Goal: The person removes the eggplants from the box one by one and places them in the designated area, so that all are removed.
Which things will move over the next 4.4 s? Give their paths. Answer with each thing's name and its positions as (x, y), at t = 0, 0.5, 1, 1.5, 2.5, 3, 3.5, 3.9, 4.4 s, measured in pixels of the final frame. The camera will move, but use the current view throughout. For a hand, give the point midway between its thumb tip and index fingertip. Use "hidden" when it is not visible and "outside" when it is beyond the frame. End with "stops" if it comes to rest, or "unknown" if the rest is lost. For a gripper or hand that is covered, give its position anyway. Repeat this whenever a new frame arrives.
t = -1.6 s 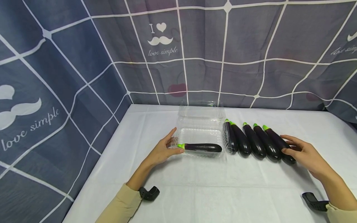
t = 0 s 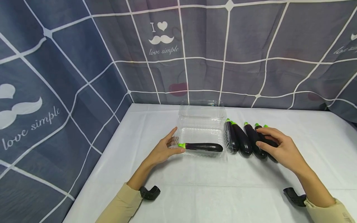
dark purple eggplant with green stem: (202, 147) (202, 147) (202, 147) (202, 147) (202, 143) (203, 140) (203, 140) (205, 135) (206, 131)
right hand: (257, 137) (236, 142) (224, 142) (205, 139) (198, 141) (199, 140) (199, 143) (199, 136) (200, 131)

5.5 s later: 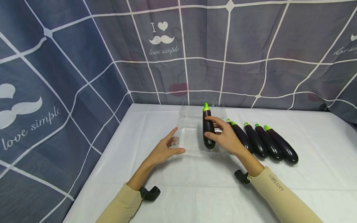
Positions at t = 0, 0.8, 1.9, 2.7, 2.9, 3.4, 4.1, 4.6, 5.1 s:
dark purple eggplant with green stem: (209, 127) (226, 130) (287, 139) (306, 146) (304, 146) (300, 148) (299, 149) stops
right hand: (204, 126) (222, 129) (284, 137) (303, 140) (301, 139) (297, 141) (304, 145) (302, 146) (300, 145)

